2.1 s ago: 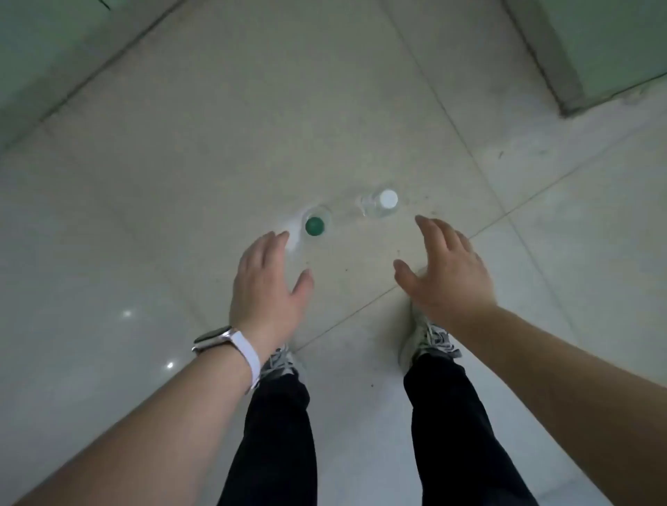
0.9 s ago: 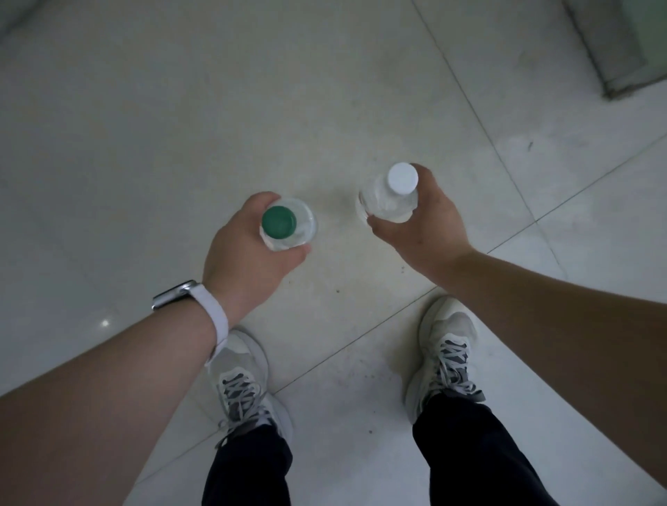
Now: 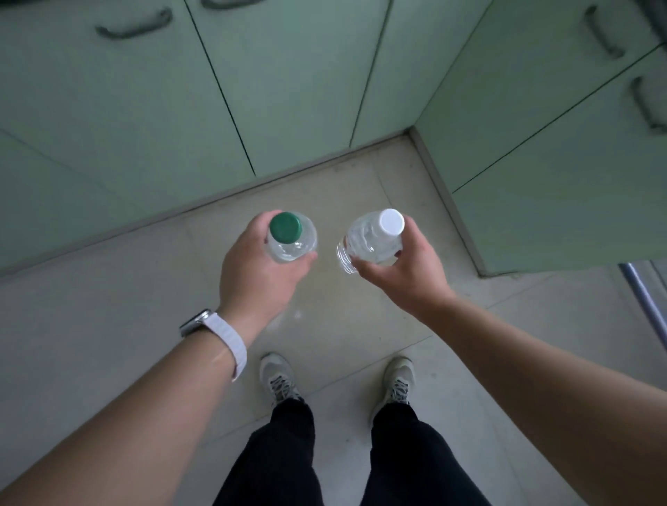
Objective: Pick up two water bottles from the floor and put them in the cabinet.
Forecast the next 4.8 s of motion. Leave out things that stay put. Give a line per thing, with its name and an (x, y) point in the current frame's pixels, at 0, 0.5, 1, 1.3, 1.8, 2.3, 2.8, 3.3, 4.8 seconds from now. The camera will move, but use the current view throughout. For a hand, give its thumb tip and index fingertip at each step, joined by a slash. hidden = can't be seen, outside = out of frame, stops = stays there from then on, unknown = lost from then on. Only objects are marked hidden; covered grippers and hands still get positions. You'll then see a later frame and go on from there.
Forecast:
green-capped water bottle with green and white label: (291, 238) outside outside hidden hidden hidden hidden hidden hidden
white-capped water bottle with red and white label: (369, 240) (202, 155) outside outside hidden hidden hidden hidden hidden
left hand: (315, 250)/(288, 219) (19, 201)/outside outside unknown
right hand: (353, 259)/(378, 225) (141, 199)/(177, 96) outside unknown

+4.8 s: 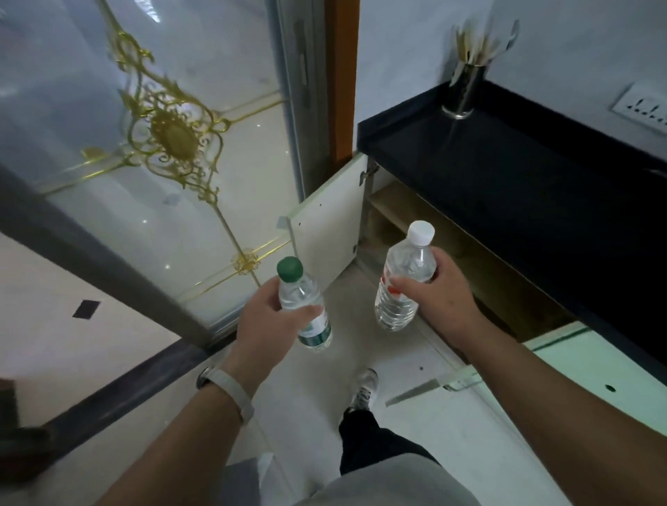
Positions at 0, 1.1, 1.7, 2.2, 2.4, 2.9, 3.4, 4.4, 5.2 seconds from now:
green-capped water bottle with green and white label: (304, 306) (387, 165) (386, 181) (398, 224) (400, 235) (415, 229) (424, 215) (430, 214) (440, 202)
white-capped water bottle with red and white label: (404, 278) (429, 180) (418, 202) (419, 241) (421, 252) (433, 248) (446, 235) (456, 234) (476, 225)
left hand: (317, 309)/(309, 285) (390, 186)/(392, 175) (391, 201)/(392, 191) (402, 236)/(403, 226) (406, 243)/(407, 232) (421, 232)/(422, 221) (431, 218)/(432, 205) (431, 236)/(423, 214) (440, 222)/(437, 206)
right hand: (390, 282)/(405, 255) (416, 193)/(440, 188) (409, 210)/(434, 213) (412, 248)/(430, 244) (416, 256)/(432, 250) (431, 247)/(444, 243) (448, 228)/(464, 224) (435, 245)/(462, 245) (452, 238)/(476, 235)

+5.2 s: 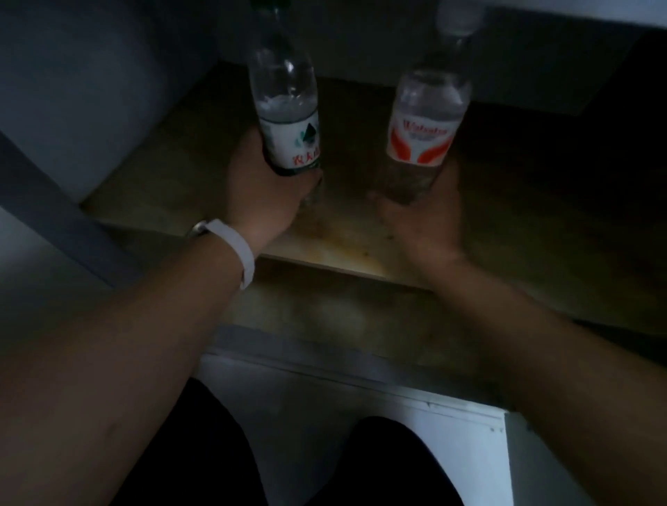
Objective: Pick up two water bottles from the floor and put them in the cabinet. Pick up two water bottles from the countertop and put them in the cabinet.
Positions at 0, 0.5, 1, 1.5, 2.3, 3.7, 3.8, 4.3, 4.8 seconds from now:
green-capped water bottle with green and white label: (287, 110) (289, 90) (296, 89) (297, 103) hidden hidden hidden hidden hidden
white-capped water bottle with red and white label: (425, 120) (414, 82) (413, 85) (408, 110) hidden hidden hidden hidden hidden
left hand: (320, 169)/(285, 131) (321, 143)/(280, 101) (317, 160)/(291, 114) (306, 210)/(299, 154) unknown
right hand: (376, 196)/(422, 158) (372, 156)/(407, 117) (371, 160)/(406, 120) (404, 188)/(423, 157) unknown

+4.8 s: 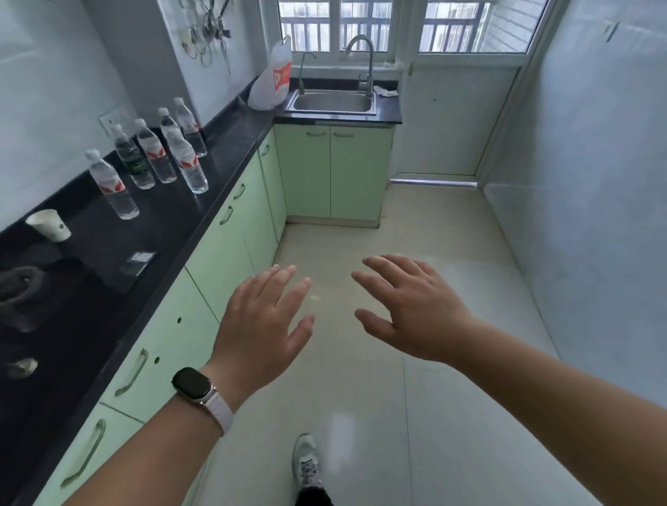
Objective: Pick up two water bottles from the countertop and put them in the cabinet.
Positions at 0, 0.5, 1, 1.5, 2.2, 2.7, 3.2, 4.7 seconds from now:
white-capped water bottle with red and white label: (113, 187) (113, 187) (113, 187) (113, 187) (113, 187) (113, 187) (111, 187) (147, 202)
white-capped water bottle with red and white label: (187, 162) (187, 162) (187, 162) (187, 162) (187, 162) (187, 162) (189, 161) (161, 169)
left hand: (305, 315)/(298, 283) (282, 197)/(280, 181) (288, 159)/(285, 148) (295, 129)/(285, 122) (211, 145)/(197, 145) (149, 177)/(137, 181) (128, 184)/(108, 186) (161, 192)/(145, 198)
right hand: (362, 310)/(362, 275) (315, 193)/(321, 176) (318, 153)/(321, 141) (322, 117)/(317, 110) (245, 127)/(237, 123) (196, 150)/(196, 144) (183, 165)/(186, 154) (173, 169)/(152, 163)

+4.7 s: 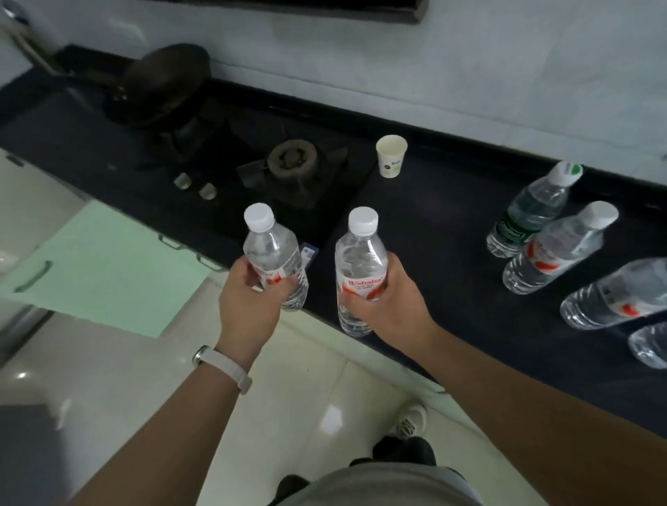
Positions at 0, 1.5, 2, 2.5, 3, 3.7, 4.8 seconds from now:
white-capped water bottle with red and white label: (275, 259) outside outside outside outside outside outside
white-capped water bottle with red and white label: (361, 273) outside outside outside outside outside outside
left hand: (292, 277)/(268, 256) outside outside outside outside outside outside
right hand: (339, 297)/(363, 258) outside outside outside outside outside outside

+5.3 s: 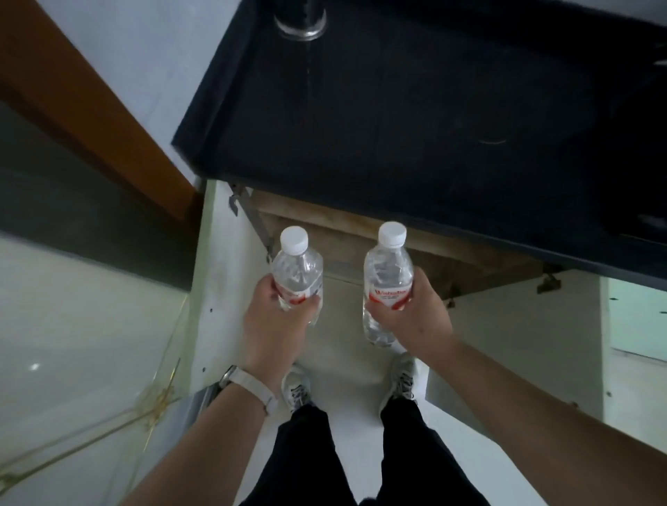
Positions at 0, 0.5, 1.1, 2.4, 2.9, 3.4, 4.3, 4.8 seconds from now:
white-capped water bottle with red and white label: (298, 276) (321, 271) (316, 255) (315, 164) (318, 171) (321, 175) hidden hidden
white-capped water bottle with red and white label: (388, 285) (372, 282) (356, 262) (369, 193) (368, 193) (370, 192) hidden hidden
left hand: (317, 296)/(295, 278) (333, 282)/(319, 267) (324, 261)/(313, 250) (325, 166)/(311, 154) (328, 179)/(319, 166) (327, 232)/(318, 215) (351, 282)/(336, 251) (545, 240)/(549, 168)
right hand: (364, 304)/(389, 274) (357, 294)/(372, 276) (345, 269)/(356, 250) (360, 191)/(373, 170) (358, 197)/(371, 175) (356, 234)/(355, 213) (398, 284)/(389, 253) outside

